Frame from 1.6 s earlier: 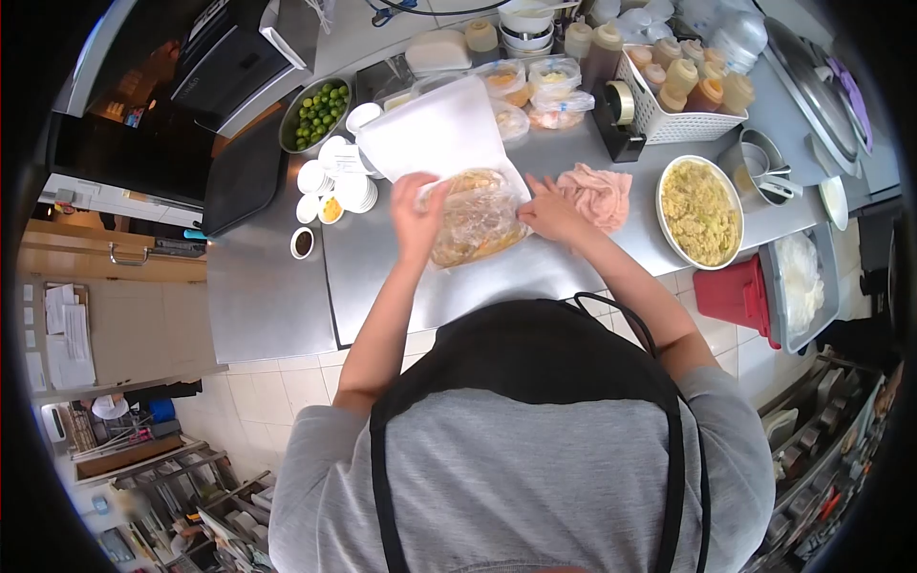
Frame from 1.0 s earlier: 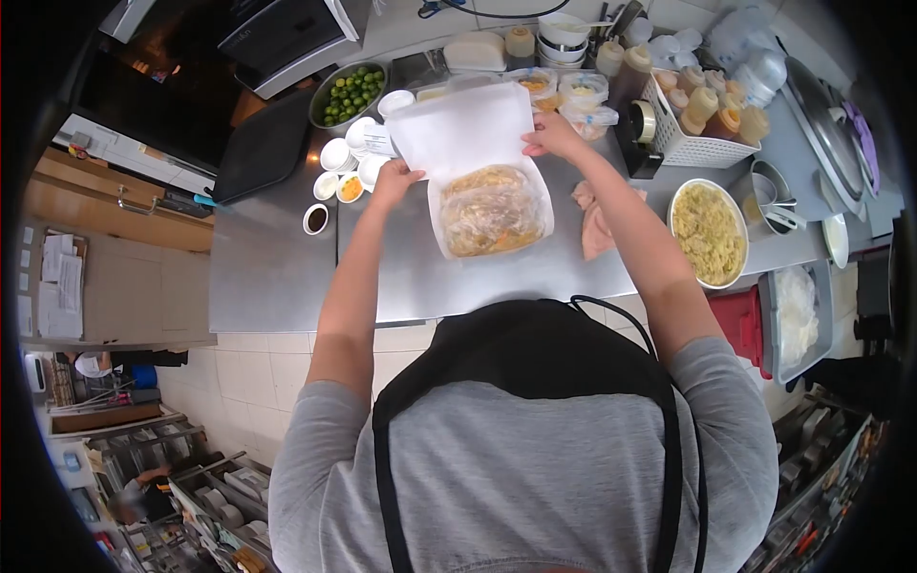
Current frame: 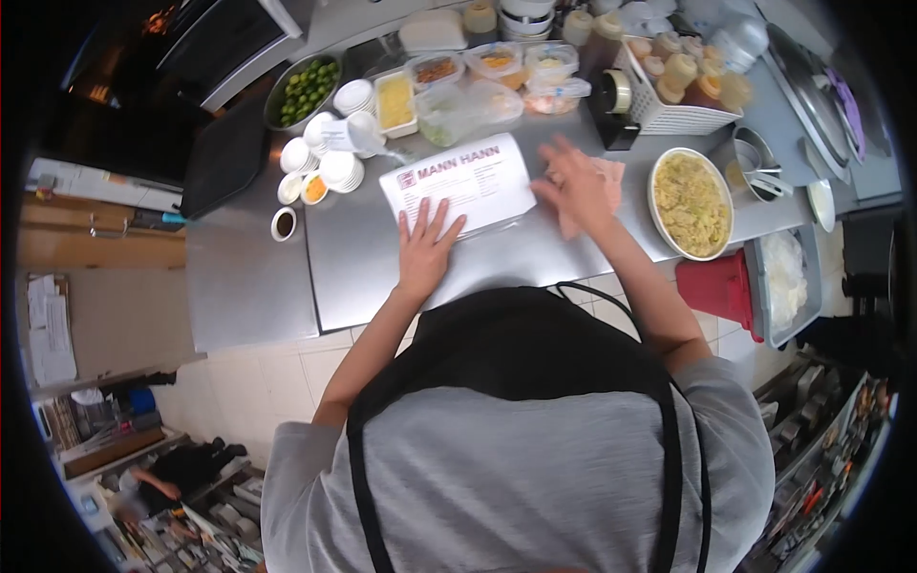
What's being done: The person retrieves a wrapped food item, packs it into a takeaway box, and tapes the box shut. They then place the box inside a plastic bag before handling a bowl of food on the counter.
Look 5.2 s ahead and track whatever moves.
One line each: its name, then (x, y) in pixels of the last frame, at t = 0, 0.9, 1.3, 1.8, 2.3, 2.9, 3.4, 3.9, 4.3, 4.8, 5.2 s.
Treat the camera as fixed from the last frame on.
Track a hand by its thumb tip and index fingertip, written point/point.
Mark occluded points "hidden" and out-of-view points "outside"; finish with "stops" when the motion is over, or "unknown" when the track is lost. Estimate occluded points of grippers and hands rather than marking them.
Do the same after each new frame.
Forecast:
strip of clear tape: hidden (618, 128) (599, 156) (475, 233) (469, 239) hidden hidden hidden hidden hidden hidden
left hand: (443, 236)/(462, 215) (449, 235)/(464, 212) (448, 234)/(463, 213) (451, 237)/(457, 211) (445, 237)/(470, 220) (454, 238)/(469, 216) (491, 186)/(489, 188) (463, 232)/(463, 238) (490, 226)/(489, 226) (505, 227)/(501, 226) (517, 203)/(511, 193)
right hand: (547, 179)/(552, 148) (631, 129)/(623, 127) (606, 148)/(601, 152) (501, 224)/(495, 226) (480, 244)/(479, 244) (497, 237)/(514, 234) (697, 16)/(692, 13) (666, 7)/(664, 6) outside outside outside

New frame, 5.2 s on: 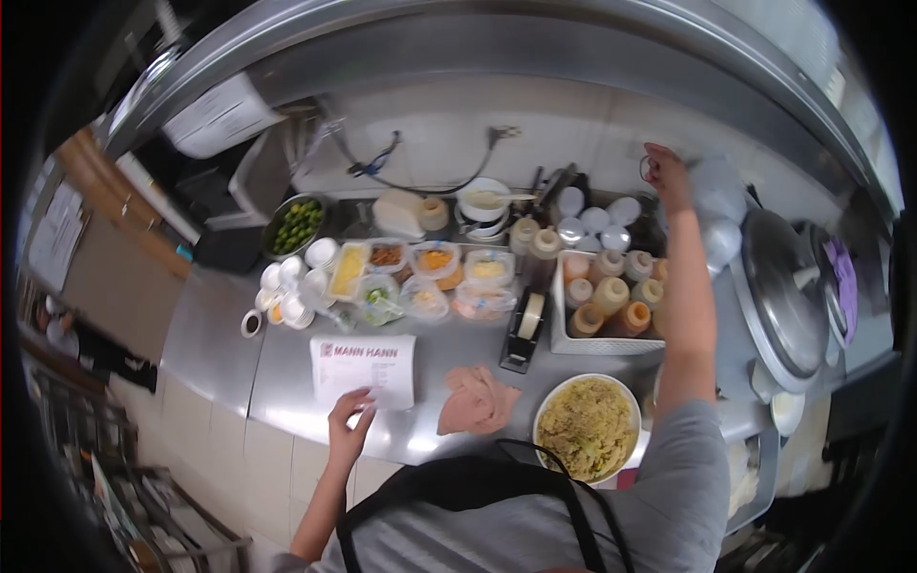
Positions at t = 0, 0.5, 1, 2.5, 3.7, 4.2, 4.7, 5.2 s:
white Mann Hann takeaway box: (364, 371) (364, 371) (364, 371) (359, 390) (359, 414) (351, 415) (343, 415) (280, 386)
thin rubber band: (649, 169) (361, 362) (329, 373) (359, 383) (355, 426) (355, 422) (349, 419) (289, 390)
left hand: (373, 406)/(372, 397) (358, 351)/(374, 351) (298, 352)/(298, 361) (327, 358)/(335, 354) (316, 417)/(321, 416) (309, 391)/(327, 398) (304, 387)/(322, 382) (257, 367)/(259, 360)
right hand: (647, 153)/(644, 142) (365, 366)/(368, 314) (379, 381)/(384, 370) (401, 353)/(399, 353) (407, 425)/(404, 419) (398, 401)/(395, 404) (379, 397)/(390, 379) (318, 363)/(323, 343)

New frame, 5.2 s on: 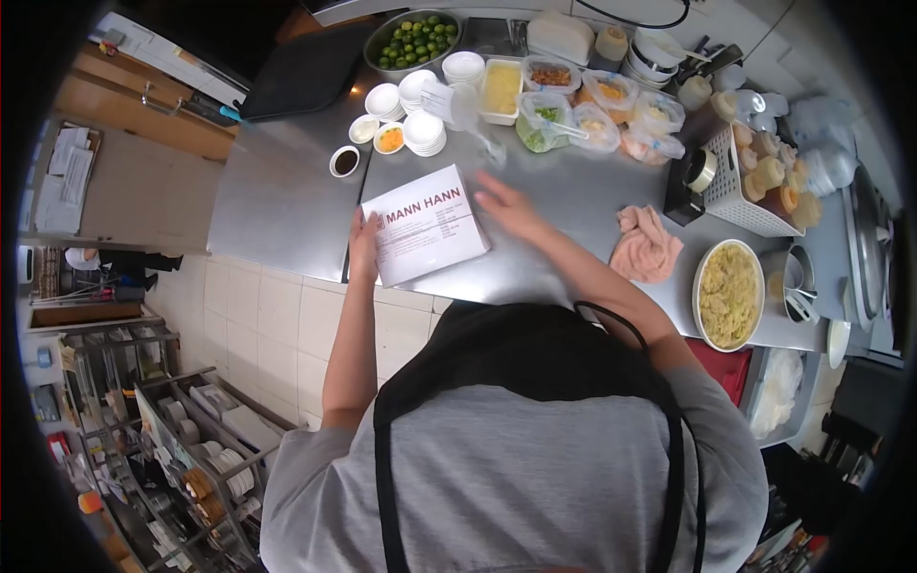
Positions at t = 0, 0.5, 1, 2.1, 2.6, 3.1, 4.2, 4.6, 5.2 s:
pink cloth: (645, 245) (638, 253) (720, 248) (615, 228) (614, 239) (625, 197) (668, 331) (557, 291) (616, 148)
order slip with small condiment bag: (443, 102) (456, 112) (596, 198) (565, 211) (572, 215) (520, 184) (464, 129) (488, 167) (488, 167)
thin rubber band: (426, 232) (412, 214) stops
left hand: (375, 207)/(372, 199) (451, 100)/(452, 89) (589, 180)/(589, 180) (559, 197)/(561, 197) (559, 196)/(561, 198) (533, 149)/(530, 142) (460, 98)/(452, 85) (531, 288)/(525, 269) (437, 403)/(428, 397)
right hand: (481, 190)/(482, 167) (649, 266)/(650, 252) (726, 248)/(726, 245) (621, 225)/(620, 205) (610, 254)/(613, 236) (614, 207)/(628, 190) (673, 330)/(678, 318) (579, 298)/(564, 292) (462, 336)/(450, 335)

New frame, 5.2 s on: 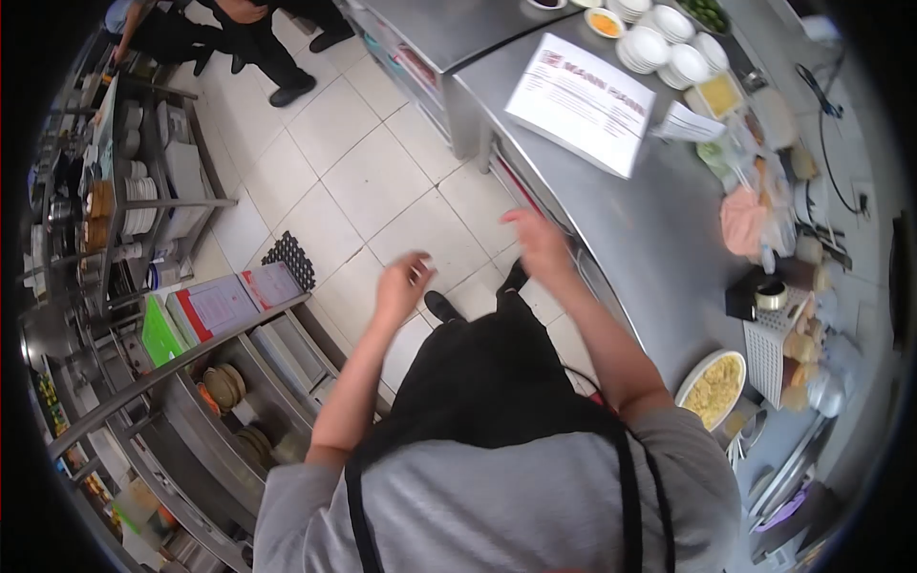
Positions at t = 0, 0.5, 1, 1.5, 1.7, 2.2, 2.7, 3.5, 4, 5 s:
translucent plastic carrier bag: hidden hidden (504, 196) (505, 196) (460, 230) (400, 280) (476, 147) (631, 121) (636, 147) (634, 178)
red-edged pack of plastic bags: (509, 183) (511, 180) (501, 195) (505, 206) stops
left hand: (432, 269)/(427, 256) (403, 317)/(399, 312) (409, 310)/(407, 307) (415, 305)/(413, 303) (419, 287)/(418, 289) (372, 244)/(399, 232) (657, 43)/(648, 23) outside (612, 43)/(599, 37) (643, 148)/(619, 125)
right hand: (527, 226)/(517, 215) (518, 199)/(523, 186) (499, 207)/(498, 203) (502, 203)/(502, 203) (438, 261)/(438, 262) (459, 294)/(460, 275) (540, 259)/(546, 217) (706, 216)/(693, 200) (704, 233)/(702, 228) (687, 202)/(694, 204)

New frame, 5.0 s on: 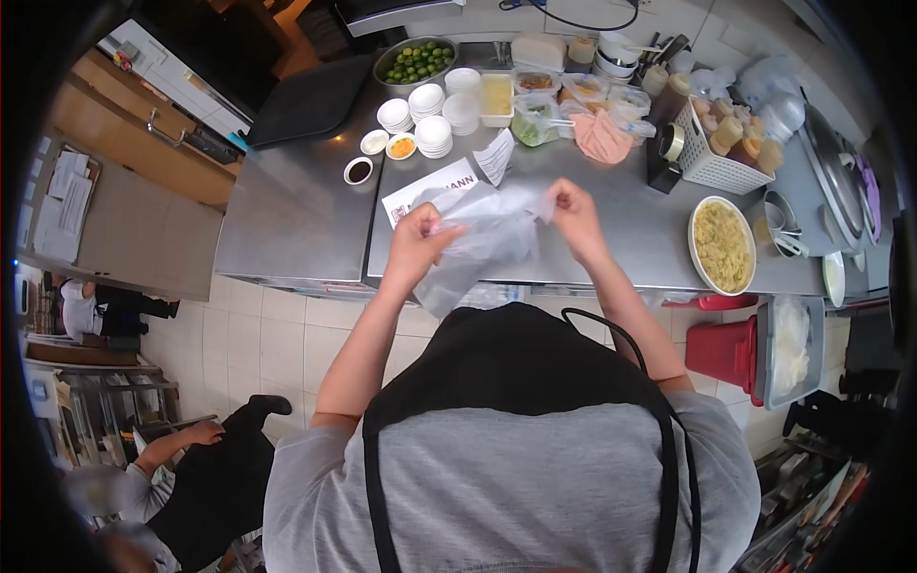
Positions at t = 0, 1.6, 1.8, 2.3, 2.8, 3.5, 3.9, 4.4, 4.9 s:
white Mann Hann takeaway box: (430, 196) (430, 196) (430, 196) (445, 209) (522, 245) (681, 202) (630, 165) (562, 239) (590, 221)
translucent plastic carrier bag: (483, 241) (377, 250) (386, 306) (349, 320) (322, 282) (562, 191) (590, 205) (568, 238) (592, 215)
thin rubber band: hidden hidden hidden hidden hidden (692, 218) (625, 179) (556, 231) hidden
left hand: (466, 225)/(444, 231) (273, 234)/(281, 228) (303, 299)/(312, 291) (299, 309)/(309, 301) (282, 230)/(300, 212) (545, 131)/(559, 111) (557, 133)/(563, 109) (522, 205)/(549, 179) (504, 173)/(512, 159)
right hand: (522, 210)/(528, 203) (473, 271)/(468, 269) (449, 273)/(440, 281) (466, 207)/(460, 224) (563, 238)/(545, 227) (720, 204)/(700, 190) (662, 144)/(647, 114) (563, 199)/(560, 195) (681, 228)/(682, 224)

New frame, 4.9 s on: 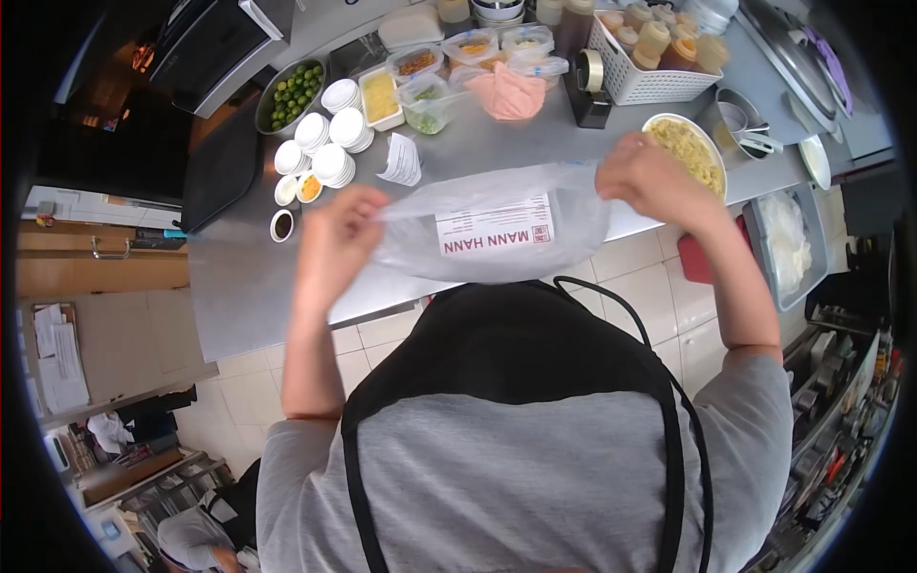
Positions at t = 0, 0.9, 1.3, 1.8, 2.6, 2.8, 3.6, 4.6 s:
white Mann Hann takeaway box: (494, 226) (417, 249) (417, 249) (417, 249) (346, 283) (268, 287) hidden hidden
order slip with small condiment bag: (401, 160) (390, 145) (329, 103) (377, 239) hidden hidden hidden hidden
translucent plastic carrier bag: (490, 225) (322, 266) (376, 264) (282, 366) (140, 415) (115, 366) (175, 179) (207, 175)
left hand: (375, 219)/(379, 198) (330, 310)/(318, 278) (303, 244)/(294, 217) (279, 255)/(253, 191) (318, 214)/(285, 148) (165, 240)/(133, 203) (131, 169)/(129, 162) (438, 183)/(440, 176)
right hand: (613, 193)/(613, 187) (384, 142)/(362, 139) (310, 93)/(291, 90) (366, 237)/(349, 232) (346, 193)/(330, 183) (393, 132)/(389, 118) (512, 247)/(507, 192) (619, 203)/(621, 185)

